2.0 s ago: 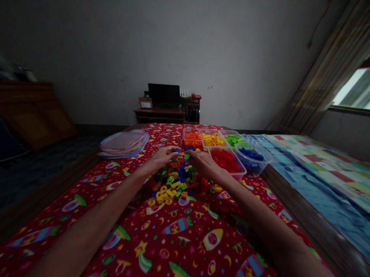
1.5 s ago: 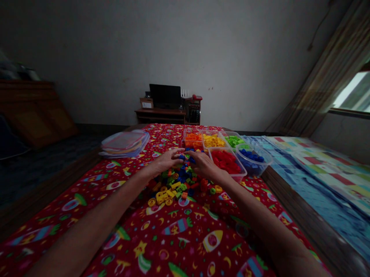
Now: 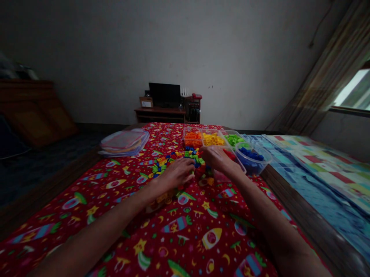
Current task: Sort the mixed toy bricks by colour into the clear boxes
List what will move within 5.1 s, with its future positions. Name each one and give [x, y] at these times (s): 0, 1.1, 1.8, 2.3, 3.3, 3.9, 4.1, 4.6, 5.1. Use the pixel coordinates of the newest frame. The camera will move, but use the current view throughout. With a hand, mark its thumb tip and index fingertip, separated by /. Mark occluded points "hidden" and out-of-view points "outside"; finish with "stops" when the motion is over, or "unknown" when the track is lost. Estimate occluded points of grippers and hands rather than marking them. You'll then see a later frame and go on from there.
bunch of green bricks: hidden hidden hidden [187, 160] [192, 156] [199, 153] [216, 140] [237, 126] hidden
left hand: [194, 176]/[194, 174] [169, 161]/[172, 159] [166, 173]/[170, 168] [174, 163]/[177, 159] [179, 148]/[181, 152] [170, 151]/[173, 152] [166, 152]/[170, 151] [165, 155]/[168, 155] [165, 155]/[168, 156]
right hand: [205, 154]/[202, 158] [192, 171]/[186, 168] [191, 168]/[185, 168] [186, 165]/[180, 162] [187, 160]/[186, 161] [197, 155]/[192, 154] [214, 142]/[209, 144] [235, 125]/[235, 128] [222, 127]/[218, 127]

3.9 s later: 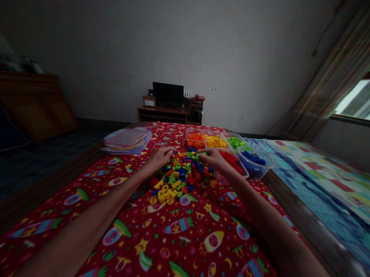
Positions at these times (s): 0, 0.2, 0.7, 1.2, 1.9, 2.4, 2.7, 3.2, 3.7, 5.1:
bunch of green bricks: [203, 155] [221, 142] [240, 130] hidden hidden hidden hidden hidden hidden hidden
bunch of green bricks: hidden hidden hidden hidden hidden hidden [191, 156] [185, 162] [190, 159] [188, 160]
left hand: [173, 151]/[177, 152] [169, 152]/[173, 151] [168, 155]/[170, 154] [168, 155]/[171, 156] [169, 157]/[173, 155] [176, 169]/[180, 169] [177, 163]/[179, 164] [183, 162]/[180, 164] [173, 179]/[174, 175] [179, 170]/[180, 164]
right hand: [200, 156]/[196, 155] [218, 144]/[213, 146] [238, 128]/[238, 131] [226, 129]/[222, 130] [188, 172]/[181, 170] [197, 165]/[191, 166] [194, 162]/[188, 163] [185, 167]/[181, 166] [189, 163]/[188, 164] [187, 164]/[184, 159]

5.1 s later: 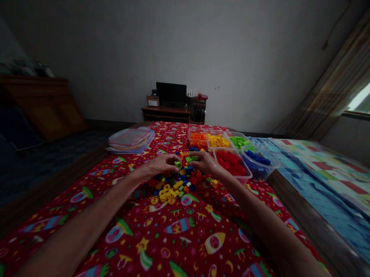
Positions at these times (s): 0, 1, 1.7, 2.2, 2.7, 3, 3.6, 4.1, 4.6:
bunch of green bricks: [190, 159] [189, 162] [233, 134] hidden hidden hidden hidden hidden hidden
left hand: [180, 170]/[181, 164] [188, 162]/[188, 156] [161, 154]/[163, 154] [164, 159]/[165, 158] [165, 159]/[165, 159] [164, 159]/[165, 159] [169, 161]/[171, 162] [172, 171]/[179, 170] [171, 160]/[178, 157]
right hand: [188, 164]/[185, 158] [183, 168]/[178, 162] [230, 137]/[228, 135] [238, 126]/[236, 124] [272, 115]/[269, 115] [262, 121]/[259, 121] [193, 163]/[189, 165] [190, 165]/[188, 165] [186, 170]/[185, 169]

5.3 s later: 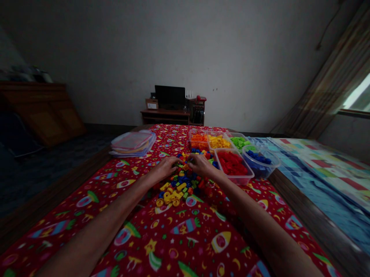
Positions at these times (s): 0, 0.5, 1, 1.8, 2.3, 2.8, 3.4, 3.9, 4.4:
bunch of green bricks: hidden [177, 160] [179, 161] [193, 157] [229, 131] hidden hidden hidden hidden
left hand: [176, 167]/[181, 165] [176, 163]/[178, 161] [186, 164]/[187, 159] [173, 146]/[177, 144] [161, 157]/[166, 156] [162, 159]/[166, 160] [164, 159]/[168, 159] [174, 174]/[173, 172] [169, 165]/[171, 162]
right hand: [190, 163]/[187, 162] [190, 163]/[185, 163] [182, 161]/[183, 166] [189, 159]/[188, 157] [226, 132]/[226, 133] unknown

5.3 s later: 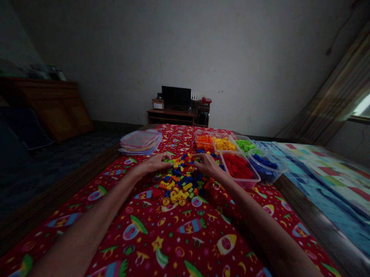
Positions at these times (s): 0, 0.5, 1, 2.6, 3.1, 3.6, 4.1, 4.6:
bunch of green bricks: [169, 161] [187, 161] [190, 163] hidden hidden hidden hidden hidden
left hand: [175, 165]/[170, 164] [189, 159]/[186, 163] [190, 154]/[194, 160] [167, 159]/[171, 155] [176, 164]/[180, 160] [179, 172]/[178, 168] [184, 162]/[183, 163] [178, 167]/[181, 167]
right hand: [195, 162]/[192, 157] [188, 166]/[185, 159] [186, 167]/[184, 161] [234, 137]/[230, 139] [195, 168]/[191, 167] [195, 168]/[192, 169] [190, 169]/[186, 160] [193, 164]/[195, 164]

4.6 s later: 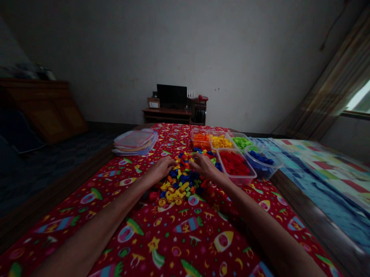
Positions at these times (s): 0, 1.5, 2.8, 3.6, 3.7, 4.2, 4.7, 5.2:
red toy brick: hidden hidden hidden hidden hidden [188, 170] [230, 157] hidden
left hand: [174, 166]/[177, 166] [167, 161]/[169, 162] [176, 167]/[181, 164] [174, 165]/[179, 160] [175, 166]/[180, 163] [178, 163]/[180, 164] [176, 164]/[179, 163] [166, 176]/[167, 161]
right hand: [190, 162]/[191, 162] [220, 136]/[219, 139] [195, 166]/[189, 165] [190, 166]/[186, 161] [190, 170]/[183, 164] [190, 168]/[189, 169] [227, 155]/[227, 159] [214, 156]/[212, 161]

